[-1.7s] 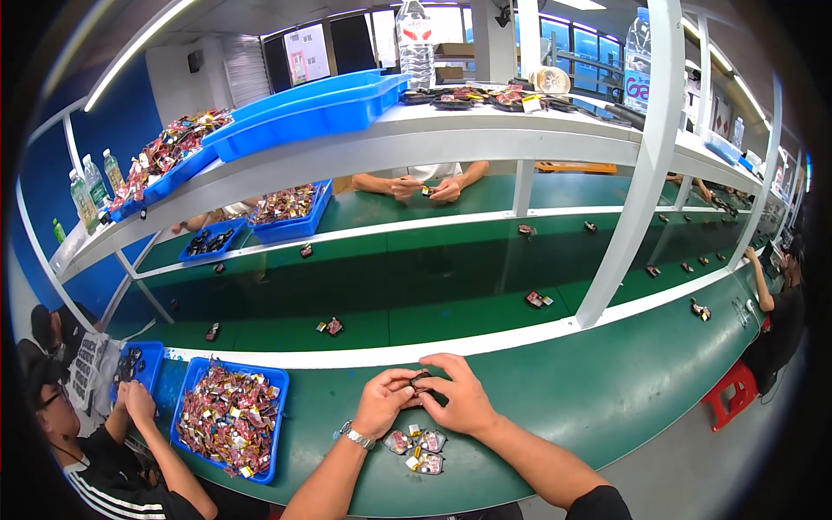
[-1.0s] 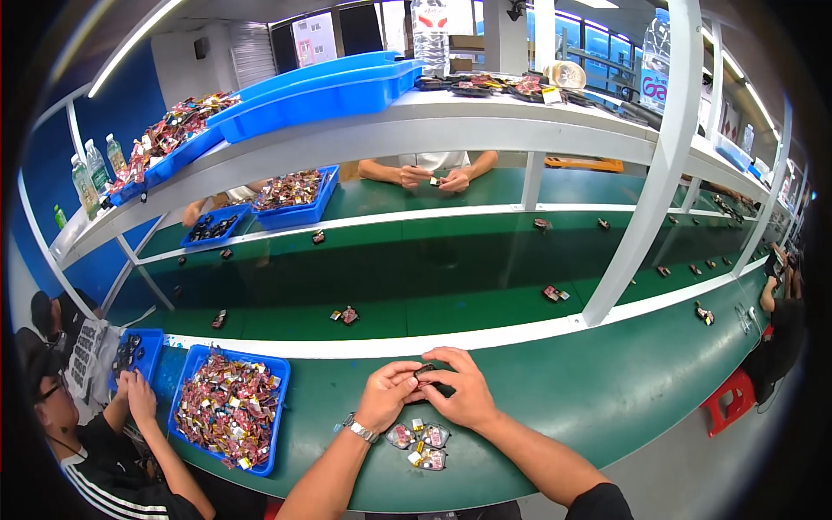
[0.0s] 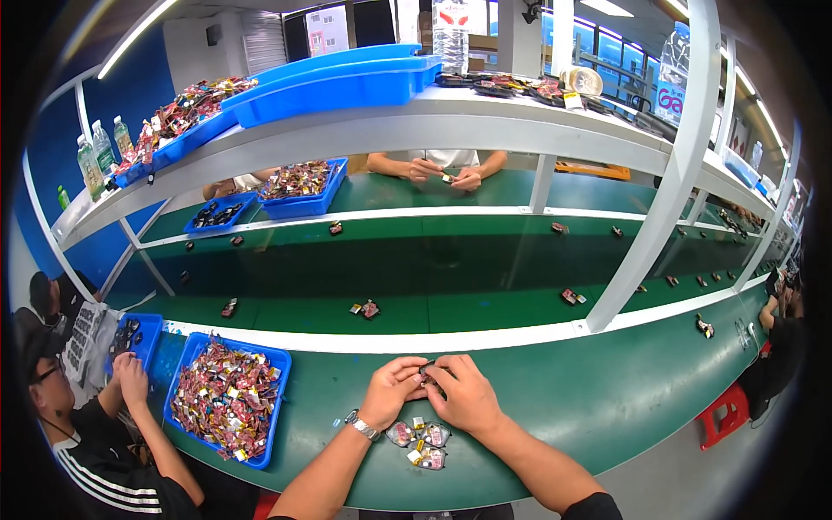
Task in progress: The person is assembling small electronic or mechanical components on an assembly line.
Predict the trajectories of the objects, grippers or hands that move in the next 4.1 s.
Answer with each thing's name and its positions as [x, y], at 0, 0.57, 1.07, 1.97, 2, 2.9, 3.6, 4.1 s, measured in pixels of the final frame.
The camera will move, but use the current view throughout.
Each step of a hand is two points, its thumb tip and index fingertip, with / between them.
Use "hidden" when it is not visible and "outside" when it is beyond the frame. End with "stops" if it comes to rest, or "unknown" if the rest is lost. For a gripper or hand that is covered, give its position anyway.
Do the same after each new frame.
small black casing with circuit board: [426, 373] [426, 373] [427, 375] [435, 349] [443, 335] [489, 302] stops
small black casing with circuit board: [368, 309] [368, 309] [368, 309] [368, 309] [368, 309] [399, 394] [427, 379] [435, 377]
left hand: [418, 376]/[425, 362] [420, 376]/[426, 363] [420, 376]/[426, 364] [406, 363]/[406, 348] [405, 361]/[405, 346] [407, 364]/[424, 370] [418, 376]/[425, 364] [421, 383]/[424, 365]
right hand: [432, 386]/[431, 374] [437, 380]/[434, 373] [438, 381]/[435, 374] [434, 347]/[435, 333] [441, 334]/[442, 322] [434, 387]/[423, 348] [431, 388]/[429, 380] [430, 383]/[430, 376]

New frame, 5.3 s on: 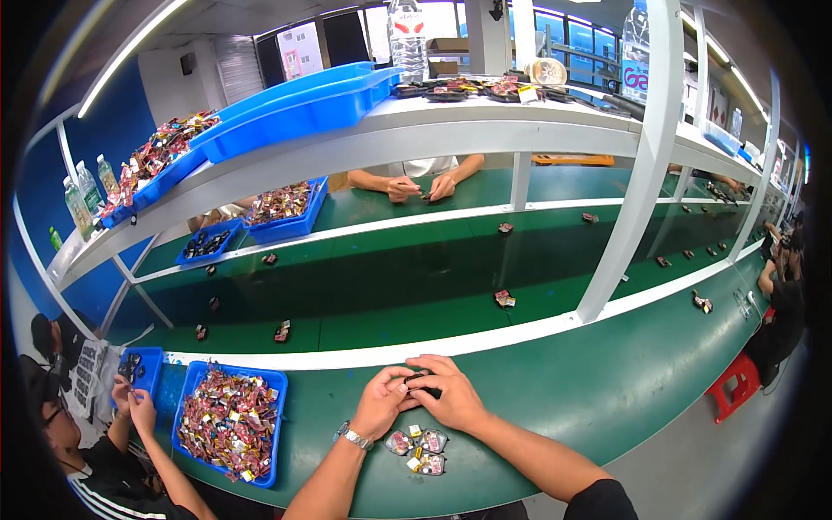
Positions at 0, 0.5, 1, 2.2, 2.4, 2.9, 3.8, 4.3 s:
right hand: [415, 392]/[410, 384] [416, 392]/[410, 383] [418, 387]/[414, 376] [416, 385]/[417, 378] [421, 386]/[419, 372] [421, 388]/[416, 379] [420, 379]/[419, 369] [417, 383]/[416, 372]

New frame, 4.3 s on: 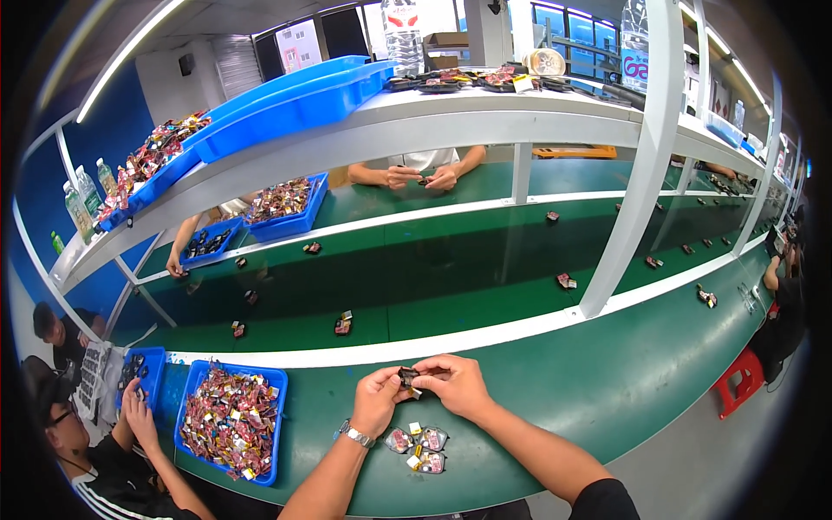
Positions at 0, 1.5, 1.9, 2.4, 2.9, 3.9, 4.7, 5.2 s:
small black casing with circuit board: [408, 378] [405, 383] [396, 379] [400, 376] [402, 377] [452, 290] [463, 286] [463, 286]
small black casing with circuit board: [343, 324] [343, 324] [343, 324] [343, 324] [343, 324] [343, 324] [370, 406] [385, 365]
right hand: [417, 380]/[416, 368] [439, 388]/[430, 378] [432, 384]/[425, 379] [428, 381]/[427, 363] [426, 382]/[425, 367] [454, 306]/[457, 299] [422, 398]/[402, 375] [421, 379]/[417, 369]

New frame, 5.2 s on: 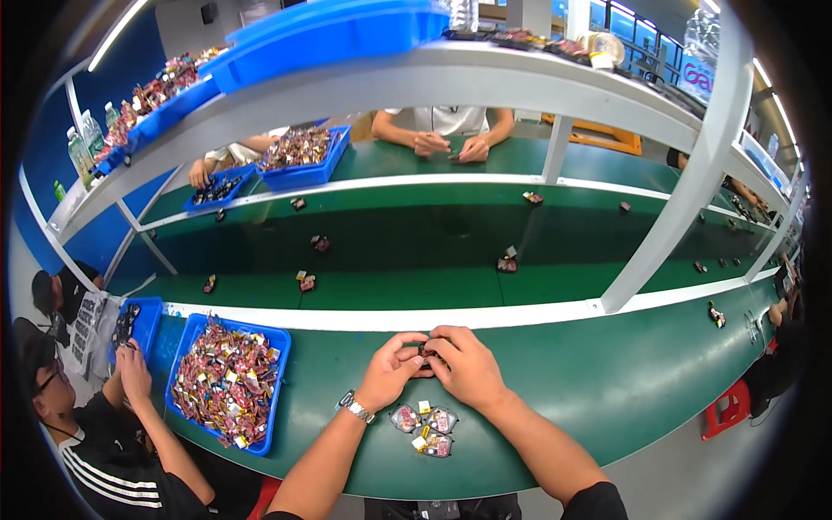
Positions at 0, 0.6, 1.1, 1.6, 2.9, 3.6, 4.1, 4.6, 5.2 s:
right hand: [434, 354]/[432, 343] [441, 359]/[435, 351] [436, 363]/[432, 355] [440, 363]/[436, 355] [438, 365]/[436, 359] [431, 366]/[429, 358] [422, 369]/[418, 357] [424, 369]/[419, 354] [432, 363]/[429, 352]

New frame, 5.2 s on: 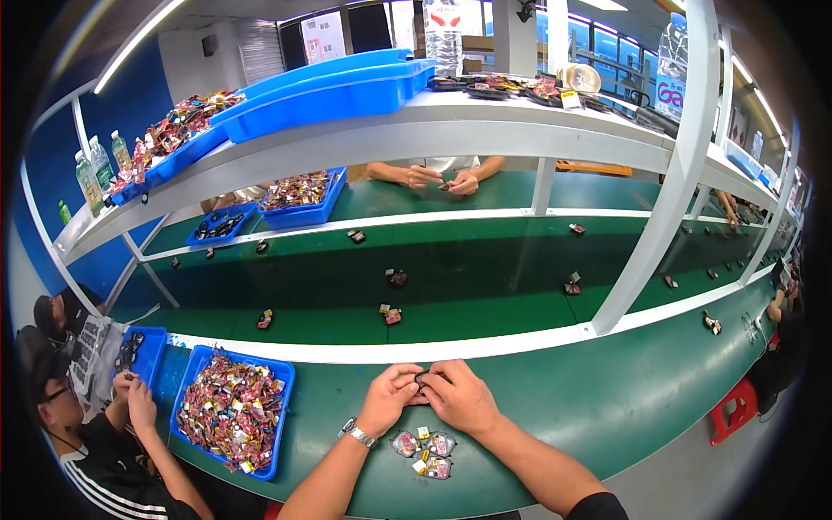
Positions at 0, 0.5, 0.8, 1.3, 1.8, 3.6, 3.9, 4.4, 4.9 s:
small black casing with circuit board: [421, 381] [422, 384] [422, 384] [409, 385] [471, 315] [532, 311] stops
small black casing with circuit board: [391, 315] [391, 315] [391, 315] [391, 315] [391, 315] [426, 397] [436, 395] stops
right hand: [430, 391]/[427, 380] [428, 388]/[426, 382] [429, 385]/[427, 381] [422, 387]/[420, 373] [430, 320]/[451, 298] [433, 396]/[431, 392] [430, 400]/[428, 395] [426, 395]/[422, 386] [424, 397]/[417, 388]

